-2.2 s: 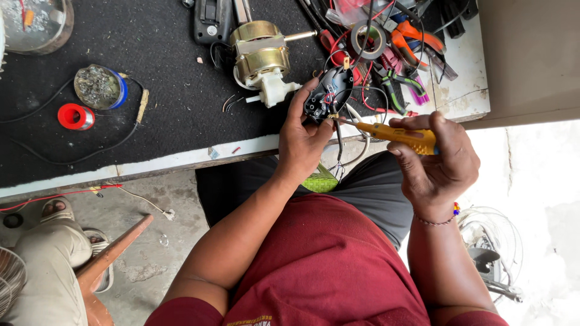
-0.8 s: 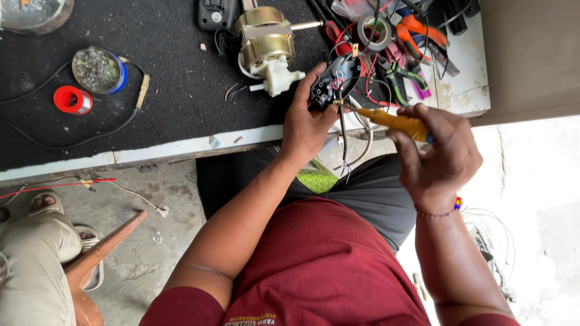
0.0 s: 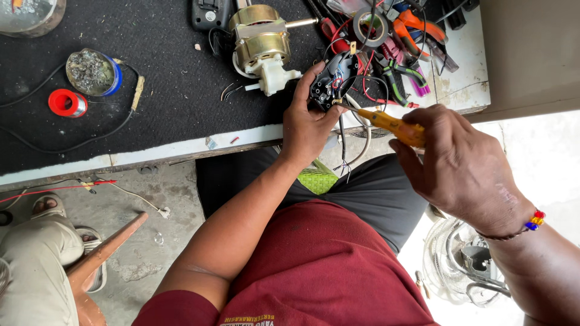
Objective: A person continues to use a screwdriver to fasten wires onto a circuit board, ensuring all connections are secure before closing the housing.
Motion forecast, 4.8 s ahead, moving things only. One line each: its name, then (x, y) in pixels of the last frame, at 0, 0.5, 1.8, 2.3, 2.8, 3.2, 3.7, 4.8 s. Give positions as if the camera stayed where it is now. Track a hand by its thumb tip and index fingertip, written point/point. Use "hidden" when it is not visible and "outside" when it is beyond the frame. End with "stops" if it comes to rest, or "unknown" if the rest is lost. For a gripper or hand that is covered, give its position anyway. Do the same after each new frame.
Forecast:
yellow-handled screwdriver: (388, 123) (393, 115) (389, 114) (389, 114) (387, 113) (389, 120) (392, 116) (430, 112)
right hand: (397, 143)/(415, 115) (393, 130)/(435, 114) (393, 133)/(413, 91) (402, 133)/(413, 103) (398, 126)/(409, 108) (397, 141)/(408, 110) (395, 131)/(419, 105) (439, 107)/(451, 104)

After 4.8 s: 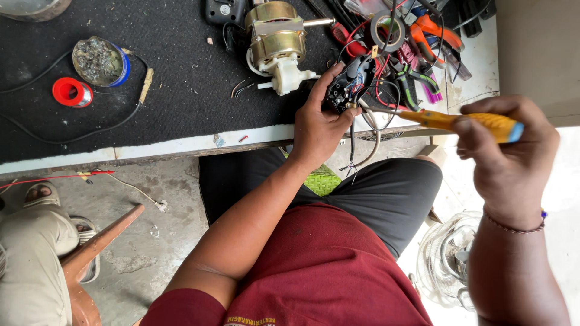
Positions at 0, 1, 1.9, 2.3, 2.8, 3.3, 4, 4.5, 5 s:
yellow-handled screwdriver: (448, 121) (381, 126) (388, 127) (400, 118) (394, 106) (391, 102) stops
right hand: (458, 116)/(470, 114) (356, 116)/(364, 109) (365, 117)/(366, 111) (372, 108)/(389, 83) (362, 97)/(367, 85) (360, 98)/(372, 87) (364, 100)/(382, 81) (365, 106)/(382, 85) (359, 106)/(374, 87)

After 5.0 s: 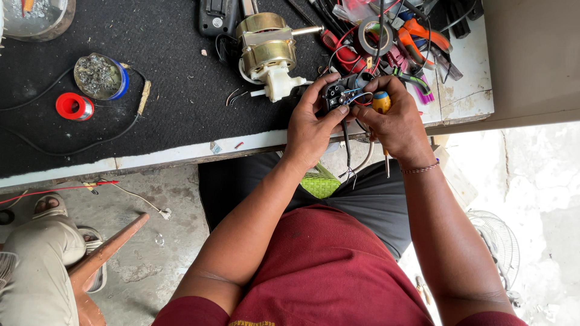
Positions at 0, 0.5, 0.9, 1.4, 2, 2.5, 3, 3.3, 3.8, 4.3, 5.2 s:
yellow-handled screwdriver: (382, 103) (381, 103) (388, 102) (387, 99) (368, 134) (384, 129) (393, 100) (384, 91) (418, 83) (407, 75) (397, 83)
black plastic housing with circuit board and wires: (346, 92) (347, 91) (348, 88) (348, 91) (350, 87) (349, 86) (350, 91) (347, 94) (352, 95) (356, 104) (354, 106)
wire with brass terminal: (369, 62) (369, 62) (369, 62) (369, 62) (369, 62) (369, 62) (369, 62) (369, 62) (369, 62) (370, 73) (358, 85)
left hand: (345, 106)/(335, 75) (343, 106)/(335, 73) (345, 104)/(333, 69) (342, 105)/(334, 68) (341, 100)/(330, 69) (341, 101)/(328, 69) (343, 104)/(332, 72) (343, 105)/(333, 73) (344, 102)/(328, 61) (342, 111)/(332, 65) (345, 110)/(346, 75)
right hand: (350, 110)/(364, 91) (353, 107)/(363, 92) (353, 99)/(373, 86) (351, 101)/(366, 88) (346, 120)/(350, 105) (359, 118)/(365, 99) (372, 96)/(377, 84) (370, 89)/(369, 80) (388, 81)/(391, 66) (371, 72)/(376, 65) (360, 90)/(367, 70)

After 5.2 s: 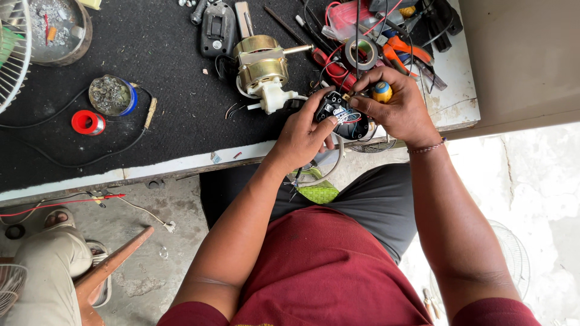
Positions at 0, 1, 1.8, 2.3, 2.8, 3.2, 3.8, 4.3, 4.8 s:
yellow-handled screwdriver: (382, 93) (372, 102) (370, 100) (367, 100) (368, 102) (393, 105) (377, 107) (372, 108) (390, 102)
wire with brass terminal: (346, 97) (341, 101) (339, 104) (336, 104) (336, 107) (340, 104) (347, 101) stops
left hand: (334, 119)/(335, 88) (329, 115)/(332, 85) (326, 118)/(331, 87) (330, 108)/(331, 92) (330, 105)/(330, 99) (328, 108)/(329, 102) (328, 108)/(337, 97) (327, 109)/(340, 91) (325, 109)/(340, 93)
right hand: (348, 101)/(353, 83) (345, 105)/(347, 98) (339, 109)/(343, 99) (338, 108)/(342, 99) (338, 112)/(340, 100) (372, 112)/(372, 101) (361, 111)/(361, 97) (361, 112)/(367, 102) (365, 104)/(366, 93)

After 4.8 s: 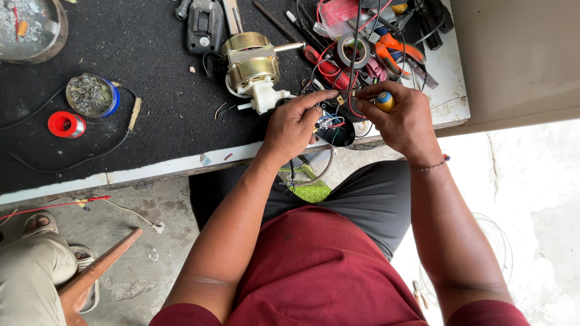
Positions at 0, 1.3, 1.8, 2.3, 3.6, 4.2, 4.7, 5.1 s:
yellow-handled screwdriver: (384, 101) (368, 99) (369, 99) (364, 102) (364, 104) (362, 99) (374, 99) (426, 104)
wire with brass terminal: (340, 100) (340, 99) hidden hidden hidden hidden (330, 114) (333, 110)
left hand: (318, 108)/(334, 92) (320, 108)/(336, 92) (321, 109)/(337, 95) (319, 111)/(326, 95) (324, 110)/(331, 93) (324, 112)/(334, 96) (327, 107)/(336, 101) (323, 109)/(336, 106)
right hand: (359, 104)/(360, 92) (337, 104)/(342, 94) (337, 107)/(342, 97) (335, 112)/(339, 102) (334, 115)/(337, 106) (332, 115)/(342, 101) (337, 116)/(357, 103) (494, 69)/(450, 93)

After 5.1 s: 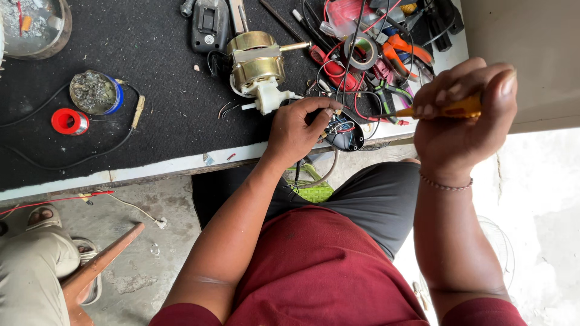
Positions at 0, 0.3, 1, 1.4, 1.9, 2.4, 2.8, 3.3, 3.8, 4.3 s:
yellow-handled screwdriver: (433, 110) (406, 112) (391, 112) (391, 109) (383, 102) (381, 101) (381, 95) (382, 93) (379, 96) (381, 92)
right hand: (506, 77)/(459, 99) (452, 89)/(420, 105) (433, 91)/(403, 108) (429, 103)/(410, 98) (385, 108)/(398, 62) (376, 99)/(413, 56) (391, 100)/(417, 45) (382, 94)/(425, 34) (383, 90)/(406, 49) (392, 93)/(422, 34)

